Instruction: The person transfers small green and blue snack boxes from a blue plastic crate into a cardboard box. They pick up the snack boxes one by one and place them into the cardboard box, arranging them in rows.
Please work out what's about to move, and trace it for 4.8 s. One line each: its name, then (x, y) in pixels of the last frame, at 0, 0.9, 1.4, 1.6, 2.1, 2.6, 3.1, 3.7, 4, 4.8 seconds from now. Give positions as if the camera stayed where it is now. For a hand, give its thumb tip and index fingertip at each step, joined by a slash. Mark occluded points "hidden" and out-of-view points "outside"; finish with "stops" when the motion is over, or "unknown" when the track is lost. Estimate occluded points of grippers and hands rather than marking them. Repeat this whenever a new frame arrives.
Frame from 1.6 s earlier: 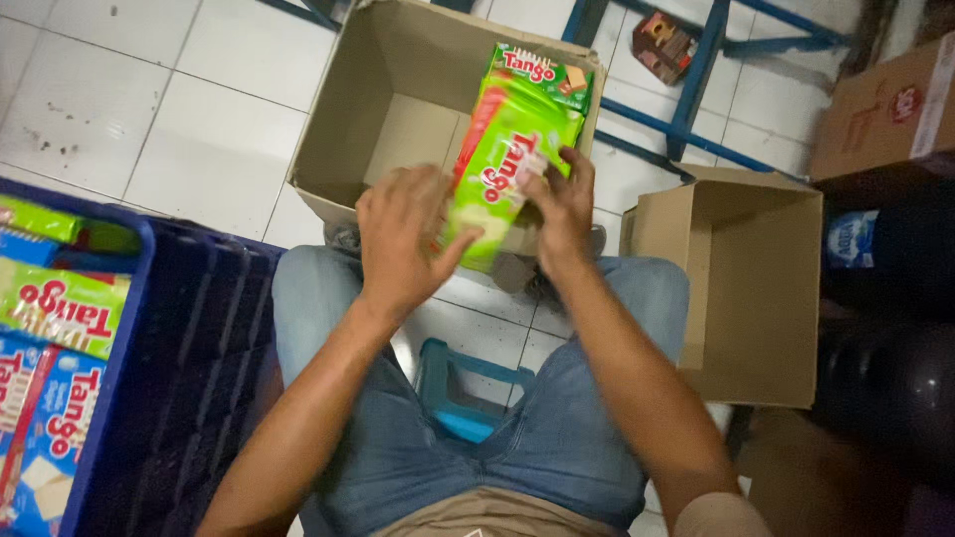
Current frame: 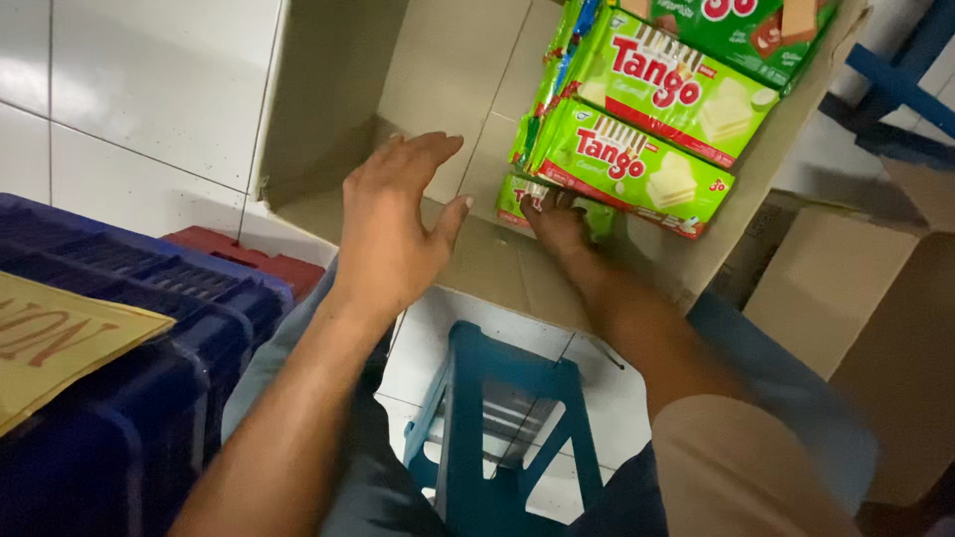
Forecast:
stack of green Tango wafer packs: (555, 209) (564, 217) (572, 214) (567, 217) (581, 222) stops
left hand: (464, 208)/(463, 148) (521, 261)/(516, 249) (589, 222)/(583, 216) (524, 227)/(509, 218) (498, 226)/(491, 219) (401, 404)/(387, 344) (331, 507)/(319, 464) outside outside outside
right hand: (540, 215)/(524, 200) (583, 369)/(568, 356) (577, 393)/(562, 364) (580, 387)/(576, 364) (574, 378)/(564, 345) (589, 306)/(580, 293) (639, 332)/(640, 328) outside outside outside

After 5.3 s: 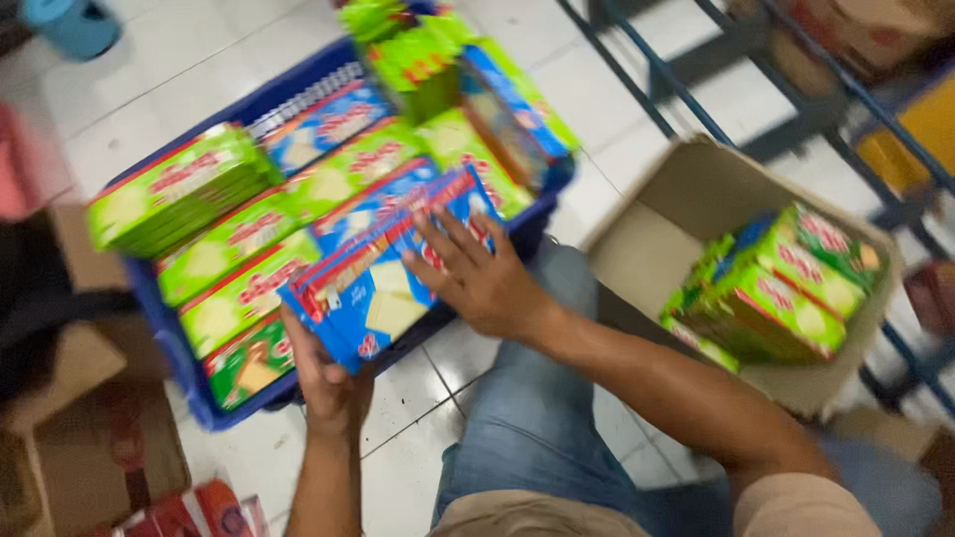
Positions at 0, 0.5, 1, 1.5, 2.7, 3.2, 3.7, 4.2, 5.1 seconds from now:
stack of blue Tango wafer packs: (391, 265) (718, 274) (852, 301) (732, 311) (708, 339) (708, 354) (694, 359) (707, 364) (709, 337)
left hand: (342, 375)/(302, 280) (631, 303)/(607, 234) (786, 380)/(798, 288) (682, 273)/(675, 266) (632, 340)/(626, 336) (685, 353)/(671, 348) (650, 352)/(629, 330) (665, 332)/(666, 350) (627, 273)/(612, 278)
right hand: (432, 284)/(401, 258) (737, 329)/(779, 274) (863, 304)/(851, 301) (712, 340)/(725, 289) (708, 373)/(699, 380) (690, 391)/(691, 401) (686, 386)/(687, 391) (704, 384)/(699, 394) (666, 361)/(663, 362)

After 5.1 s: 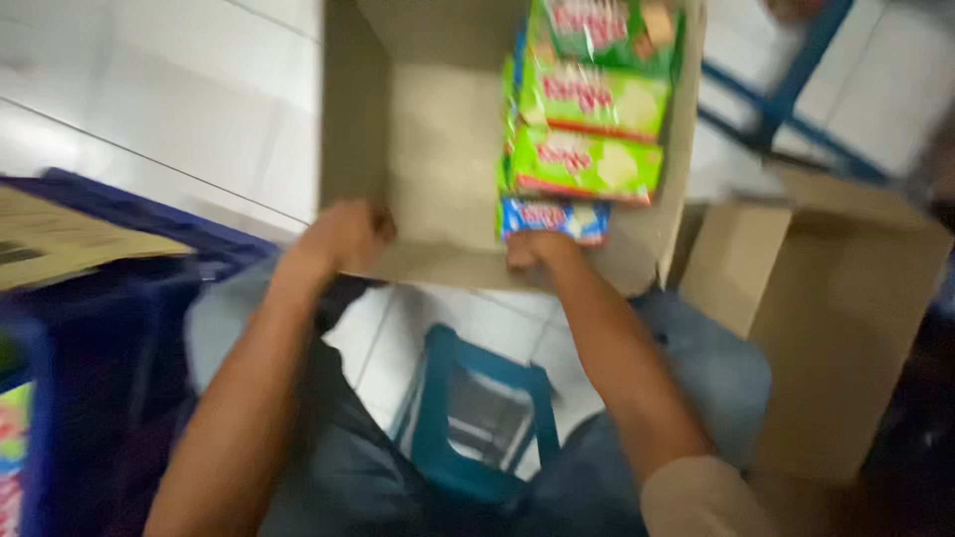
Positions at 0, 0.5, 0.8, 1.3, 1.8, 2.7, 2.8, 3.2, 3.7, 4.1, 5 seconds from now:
stack of green Tango wafer packs: hidden outside outside outside outside (494, 325) (536, 283) (543, 240) (564, 232) (571, 225) (583, 232)
left hand: (390, 238)/(384, 245) outside outside outside outside (535, 360)/(463, 265) (576, 355)/(509, 256) (455, 234)/(432, 213) (491, 241)/(487, 226) (524, 262)/(514, 240) (539, 259)/(524, 229)
right hand: (512, 275)/(515, 271) (210, 492)/(207, 486) outside outside outside (462, 380)/(565, 241) (497, 339)/(608, 206) (534, 279)/(520, 212) (552, 230)/(549, 219) (534, 322)/(538, 306) (537, 303)/(541, 313)

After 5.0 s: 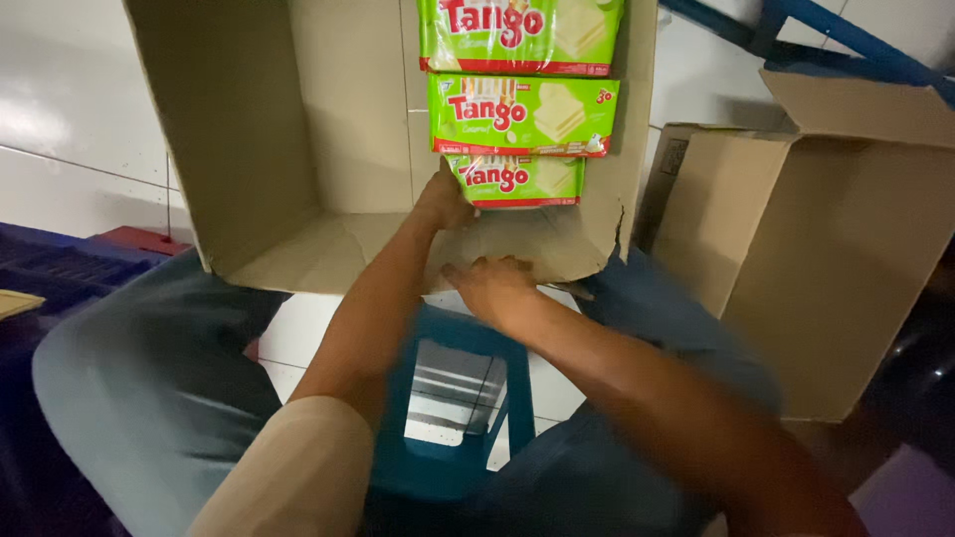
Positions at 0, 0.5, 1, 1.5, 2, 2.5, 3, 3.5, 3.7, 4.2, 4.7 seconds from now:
stack of green Tango wafer packs: (515, 179) (512, 180) (496, 183) stops
blue Tango wafer pack: outside outside outside outside outside outside outside (143, 463) (203, 439) (227, 408) outside
green Tango wafer pack: hidden hidden hidden hidden hidden outside hidden outside (100, 495) (146, 443) outside
left hand: (479, 210)/(458, 175) (460, 196)/(442, 172) (437, 199)/(428, 204) (300, 359)/(309, 354) outside outside outside outside/(8, 474) (102, 499)/(102, 440) (130, 479)/(142, 412) outside
right hand: (464, 279)/(475, 285) (464, 261)/(478, 278) (473, 277)/(479, 279) (454, 275)/(438, 251) (355, 296)/(327, 269) outside outside outside/(160, 518) outside/(223, 488) outside/(220, 456) outside

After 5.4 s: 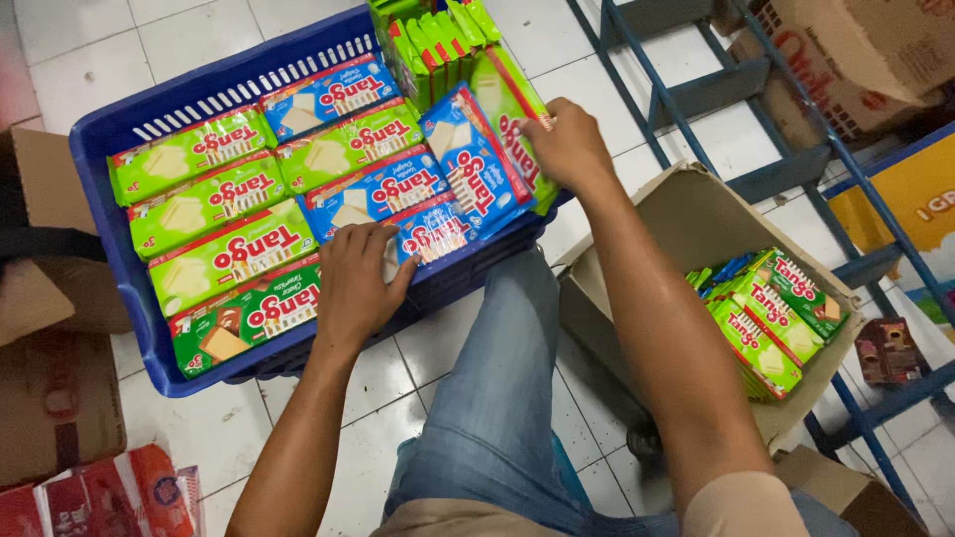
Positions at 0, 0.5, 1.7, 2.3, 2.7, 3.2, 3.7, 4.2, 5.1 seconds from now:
blue Tango wafer pack: (475, 161) (475, 161) (475, 161) (475, 161) (475, 161) (475, 161) (475, 161) (475, 161) (644, 191)
green Tango wafer pack: (515, 119) (722, 219) (662, 386) (665, 379) (662, 384) stops
left hand: (417, 266)/(399, 239) (448, 275)/(444, 263) (694, 306)/(701, 296) (680, 309)/(683, 297) (680, 311)/(680, 299) (674, 294)/(683, 292) (551, 298)/(560, 296) (405, 271)/(385, 236) (424, 275)/(421, 245)
right hand: (522, 126)/(542, 130) (738, 252)/(753, 240) (676, 418)/(659, 401) (675, 406)/(666, 391) (668, 407)/(663, 390) (678, 417)/(679, 434) (696, 412)/(692, 411) (555, 224)/(566, 199) (652, 213)/(639, 185)

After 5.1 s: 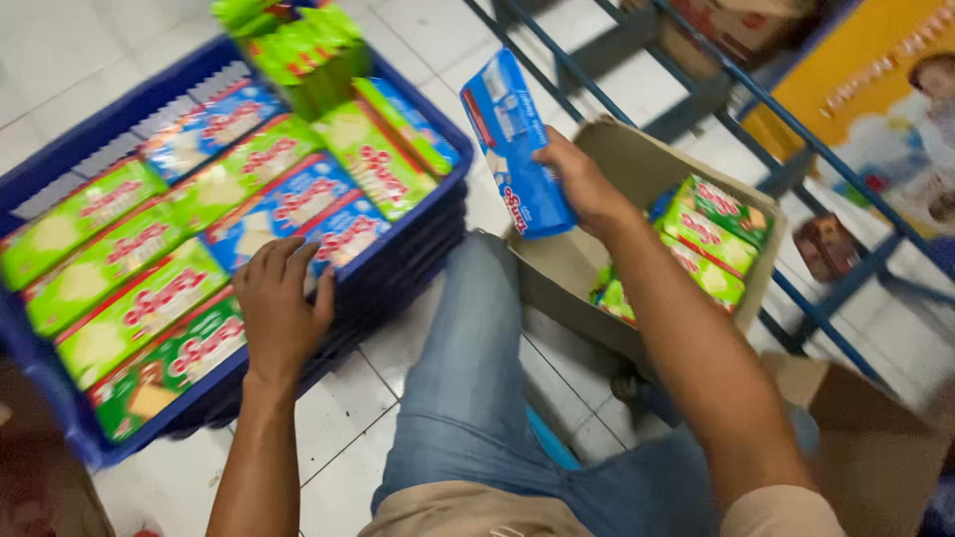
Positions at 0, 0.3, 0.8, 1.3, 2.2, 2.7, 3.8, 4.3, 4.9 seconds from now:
blue Tango wafer pack: (516, 145) (643, 209) (632, 311) (622, 331) (622, 326) (625, 316) hidden hidden hidden
green Tango wafer pack: (400, 127) (400, 127) (400, 127) (400, 127) (400, 127) (400, 127) (400, 127) (375, 107) (409, 73)
left hand: (336, 280)/(323, 252) (526, 261)/(531, 241) (615, 271)/(617, 258) (609, 275)/(607, 265) (605, 281)/(605, 272) (607, 277)/(606, 269) (508, 211)/(510, 209) (352, 252)/(336, 220) (351, 249)/(341, 226)
right hand: (525, 163)/(513, 141) (639, 227)/(641, 227) (651, 336)/(637, 326) (637, 341)/(629, 339) (642, 342)/(632, 341) (644, 332)/(632, 329) (564, 219)/(556, 205) (406, 154)/(422, 137) (448, 102)/(459, 89)

